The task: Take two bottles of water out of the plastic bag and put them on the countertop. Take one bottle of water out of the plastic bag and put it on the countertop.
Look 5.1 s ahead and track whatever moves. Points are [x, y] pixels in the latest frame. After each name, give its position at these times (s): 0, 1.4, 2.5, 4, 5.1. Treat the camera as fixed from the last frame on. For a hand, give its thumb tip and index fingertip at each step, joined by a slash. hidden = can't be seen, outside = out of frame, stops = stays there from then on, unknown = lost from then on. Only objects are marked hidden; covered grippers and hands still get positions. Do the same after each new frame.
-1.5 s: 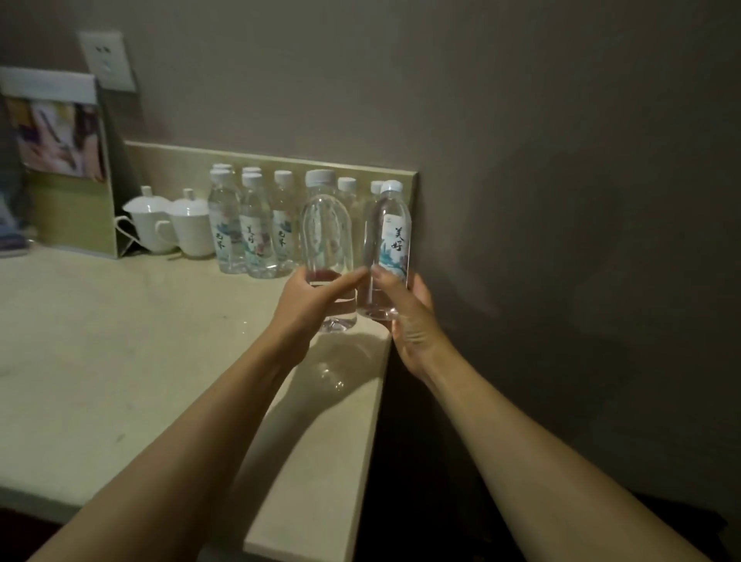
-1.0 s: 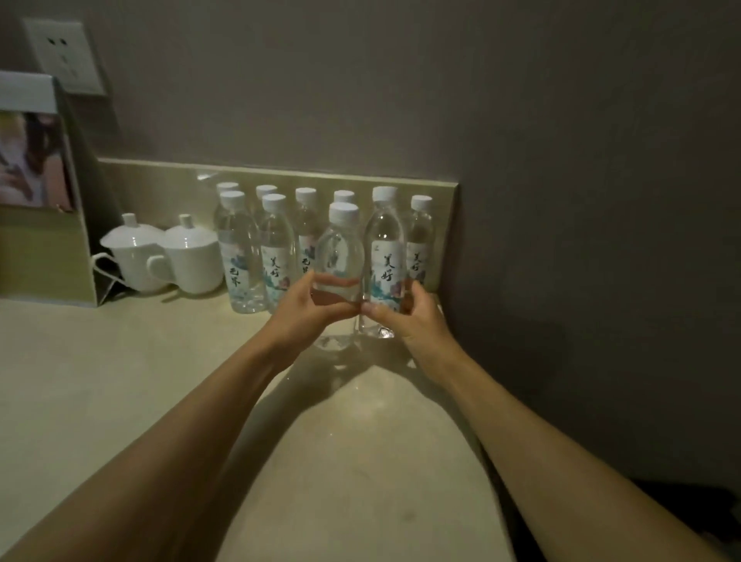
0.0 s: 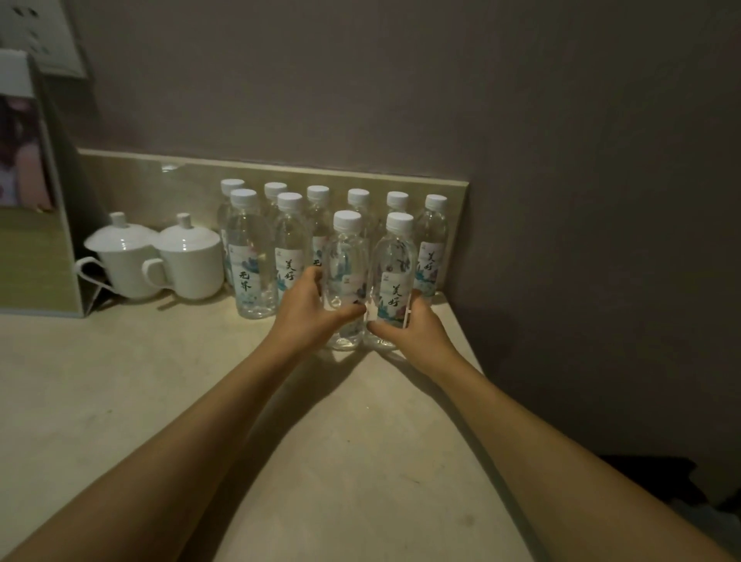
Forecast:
clear water bottle with white cap: [346, 280] [333, 264] [334, 257] [331, 259] [445, 288]
clear water bottle with white cap: [393, 282] [374, 268] [373, 259] [373, 260] [477, 287]
left hand: [366, 307]/[334, 276] [342, 309]/[327, 312] [334, 305]/[322, 308] [340, 302]/[324, 307] [684, 325]/[659, 343]
right hand: [367, 326]/[388, 297] [358, 309]/[384, 293] [358, 299]/[387, 279] [358, 299]/[385, 287] outside

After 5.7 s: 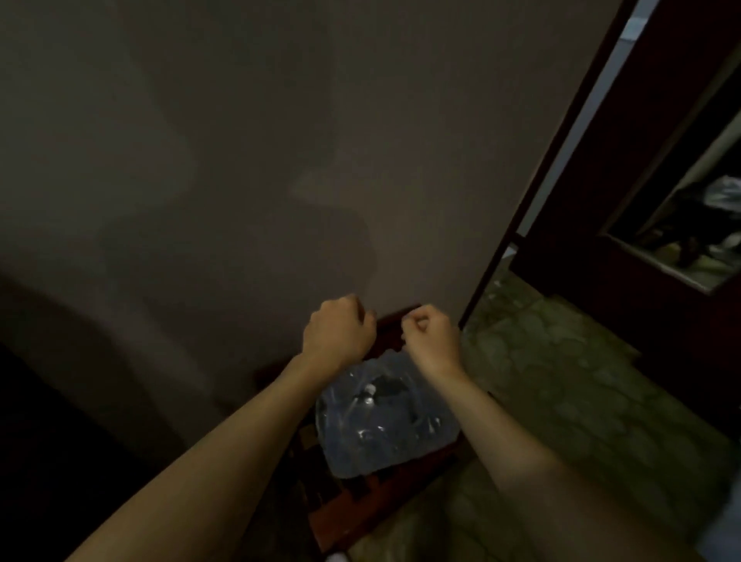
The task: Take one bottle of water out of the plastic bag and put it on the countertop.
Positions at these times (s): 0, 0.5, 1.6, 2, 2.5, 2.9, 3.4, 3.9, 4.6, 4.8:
clear water bottle with white cap: hidden hidden hidden [385, 396] [405, 379] [369, 341] [216, 298] outside outside outside
clear plastic bag: [386, 415] [386, 415] [393, 417] [388, 411] [386, 404] [363, 421] [363, 421] [363, 421] hidden hidden
left hand: [372, 308]/[362, 322] [374, 387]/[375, 399] [370, 418]/[364, 411] [372, 386]/[374, 395] [383, 366]/[384, 380] [359, 325]/[367, 342] [216, 303]/[226, 316] outside outside outside
right hand: [404, 317]/[400, 320] [383, 383]/[385, 386] [359, 404]/[352, 414] [374, 383]/[375, 393] [385, 365]/[396, 378] [358, 322]/[367, 341] [223, 316]/[241, 304] outside outside outside

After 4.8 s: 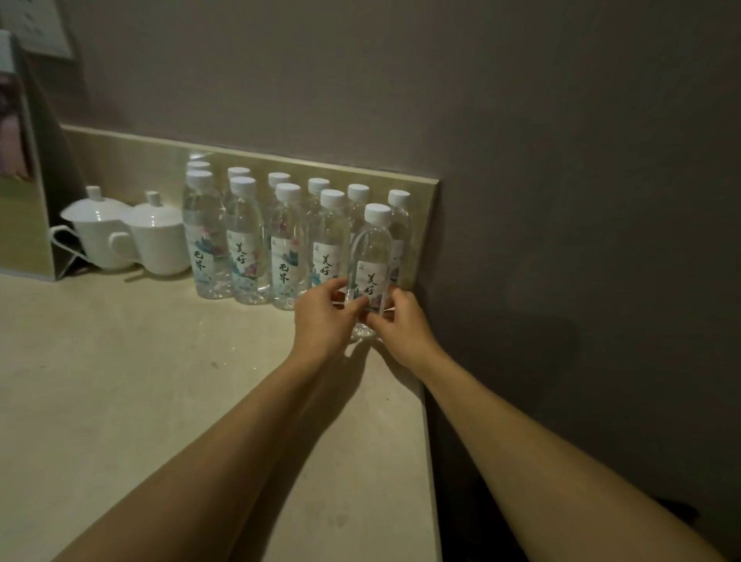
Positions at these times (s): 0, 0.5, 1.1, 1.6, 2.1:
left hand: [365, 294]/[353, 279] [366, 288]/[353, 300] stops
right hand: [358, 311]/[369, 291] [361, 305]/[381, 289] [362, 298]/[383, 281] [360, 295]/[382, 283] [362, 295]/[386, 293]

